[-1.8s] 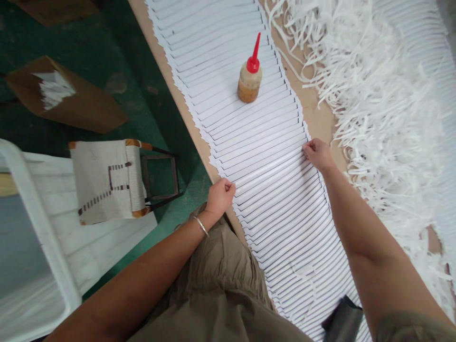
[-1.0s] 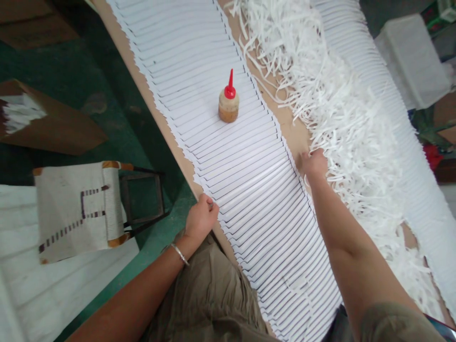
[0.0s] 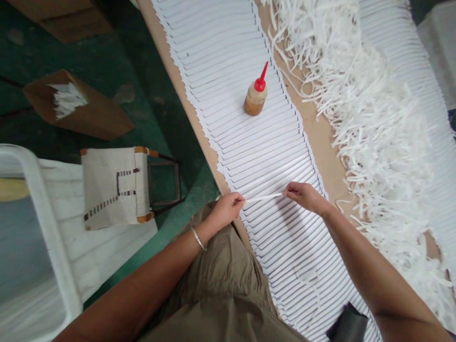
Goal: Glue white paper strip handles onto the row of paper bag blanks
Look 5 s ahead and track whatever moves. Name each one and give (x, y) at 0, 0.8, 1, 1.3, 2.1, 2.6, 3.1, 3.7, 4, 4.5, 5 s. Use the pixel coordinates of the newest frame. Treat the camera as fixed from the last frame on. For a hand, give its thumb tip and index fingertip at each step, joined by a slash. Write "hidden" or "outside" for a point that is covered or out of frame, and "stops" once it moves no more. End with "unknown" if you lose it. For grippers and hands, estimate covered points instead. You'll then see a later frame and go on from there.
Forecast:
white paper strip: (264, 198) (269, 169) (269, 167) (270, 168) (272, 163) (272, 163) hidden hidden hidden hidden hidden
white paper strip: hidden hidden hidden hidden hidden (323, 123) (290, 197) (260, 176) (264, 206) (272, 163) (268, 161)
left hand: (245, 203)/(245, 205) (236, 185)/(236, 190) (237, 185)/(235, 190) (236, 185)/(235, 190) (234, 185)/(232, 189) (241, 190)/(241, 189) (277, 201)/(278, 207) (233, 191)/(231, 197) (227, 204)/(226, 210) (234, 181)/(234, 186) (232, 179)/(232, 183)
right hand: (285, 194)/(288, 198) (303, 156)/(305, 158) (302, 153)/(304, 155) (302, 152)/(304, 154) (311, 147)/(313, 146) (320, 129)/(317, 130) (302, 195)/(303, 202) (294, 160)/(293, 163) (307, 193)/(311, 199) (308, 146)/(312, 148) (304, 146)/(307, 149)

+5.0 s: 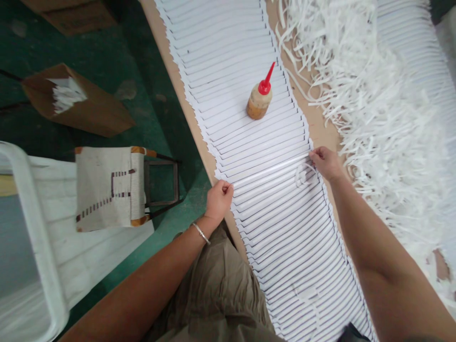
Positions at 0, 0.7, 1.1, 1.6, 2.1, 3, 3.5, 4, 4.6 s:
white paper strip: (303, 174) (303, 174) (303, 174) (304, 173) (273, 200) (270, 166) stops
left hand: (231, 187)/(231, 191) (232, 187)/(231, 192) (230, 187)/(230, 191) (227, 185)/(227, 188) (269, 206)/(274, 204) (230, 181)/(229, 185) stops
right hand: (310, 153)/(313, 156) (308, 153)/(309, 155) (307, 154)/(308, 156) (312, 166)/(315, 171) (269, 211)/(269, 214) (307, 154)/(310, 157) (307, 148)/(310, 150) stops

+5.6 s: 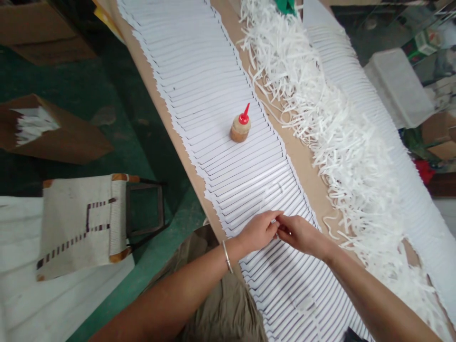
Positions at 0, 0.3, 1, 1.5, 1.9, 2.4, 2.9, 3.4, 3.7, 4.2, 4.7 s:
white paper strip: (276, 201) (265, 209) (253, 177) (251, 178) (252, 177) (250, 176) hidden hidden hidden hidden hidden
white paper strip: hidden hidden hidden hidden hidden hidden (303, 136) (275, 197) (251, 215) (245, 189) (250, 173)
left hand: (277, 223)/(286, 223) (238, 217)/(239, 222) (217, 196)/(217, 201) (218, 194)/(217, 199) (217, 193)/(216, 199) (218, 193)/(215, 199) (214, 204)/(215, 202) (262, 220)/(270, 217) (237, 215)/(238, 222) (214, 201)/(214, 205) (213, 191)/(211, 195)
right hand: (279, 232)/(280, 234) (295, 203)/(298, 207) (285, 161)/(290, 164) (283, 159)/(284, 162) (283, 159)/(285, 161) (284, 159)/(286, 160) (300, 129)/(299, 134) (269, 223)/(270, 225) (263, 214)/(267, 218) (273, 181)/(278, 185) (281, 159)/(285, 161)

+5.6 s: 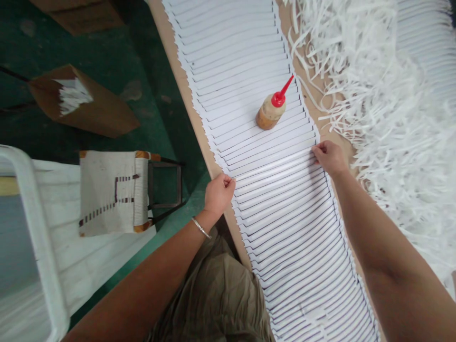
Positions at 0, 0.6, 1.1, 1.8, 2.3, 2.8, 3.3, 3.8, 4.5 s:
white paper strip: hidden hidden (339, 130) (277, 193) (274, 161) (273, 159) (270, 159) (270, 159) hidden
left hand: (233, 181)/(231, 186) (232, 180)/(229, 186) (232, 190)/(232, 191) (240, 200)/(240, 205) (231, 177)/(229, 181) (231, 174)/(230, 178) (232, 172)/(230, 178) (231, 173)/(230, 178) (232, 185)/(232, 182)
right hand: (313, 149)/(314, 151) (316, 146)/(319, 148) (337, 137)/(335, 140) (319, 186)/(323, 194) (314, 149)/(318, 154) (313, 143)/(315, 147) (312, 142)/(312, 145) (311, 143)/(310, 145) (333, 116)/(331, 116)

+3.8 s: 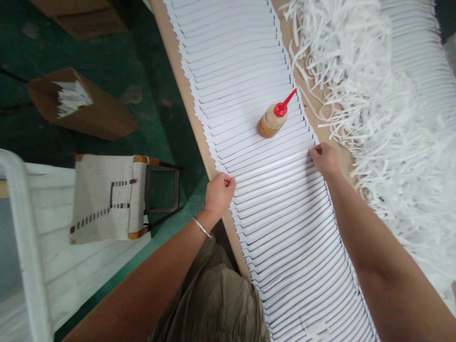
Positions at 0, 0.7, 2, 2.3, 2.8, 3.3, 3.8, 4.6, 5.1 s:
thin white paper strip: hidden (328, 124) (277, 200) (277, 203) (279, 203) stops
white paper strip: hidden (312, 94) (312, 94) (312, 94) (312, 94) (313, 95) (295, 199) (273, 165) (274, 158)
left hand: (232, 181)/(231, 186) (233, 193)/(234, 190) (252, 213)/(253, 208) (245, 206)/(245, 194) (249, 208)/(250, 203) (251, 212)/(253, 209) (298, 208)/(301, 207) (232, 176)/(232, 183) (234, 173)/(232, 178)
right hand: (312, 151)/(311, 153) (333, 125)/(331, 125) (307, 184)/(322, 193) (319, 132)/(322, 129) (330, 139)/(328, 139) (320, 121)/(319, 119) (306, 214)/(302, 215) (314, 153)/(316, 157) (315, 143)/(315, 146)

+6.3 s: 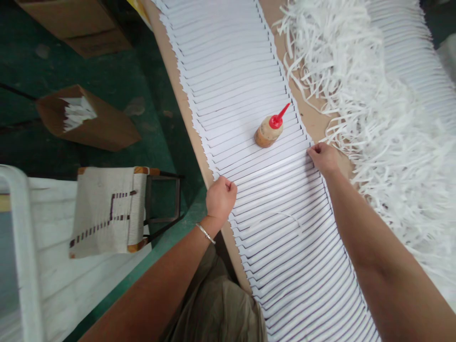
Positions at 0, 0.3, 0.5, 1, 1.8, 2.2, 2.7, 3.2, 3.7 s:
thin white paper strip: (279, 213) (279, 213) (279, 213) (279, 213) (279, 213) (279, 213) (301, 293) outside hidden
left hand: (230, 185)/(230, 188) (230, 184)/(228, 179) (224, 185)/(222, 177) (232, 257)/(225, 264) outside outside outside outside outside
right hand: (310, 151)/(312, 152) (323, 151)/(322, 148) (311, 243)/(311, 234) outside outside outside outside outside outside

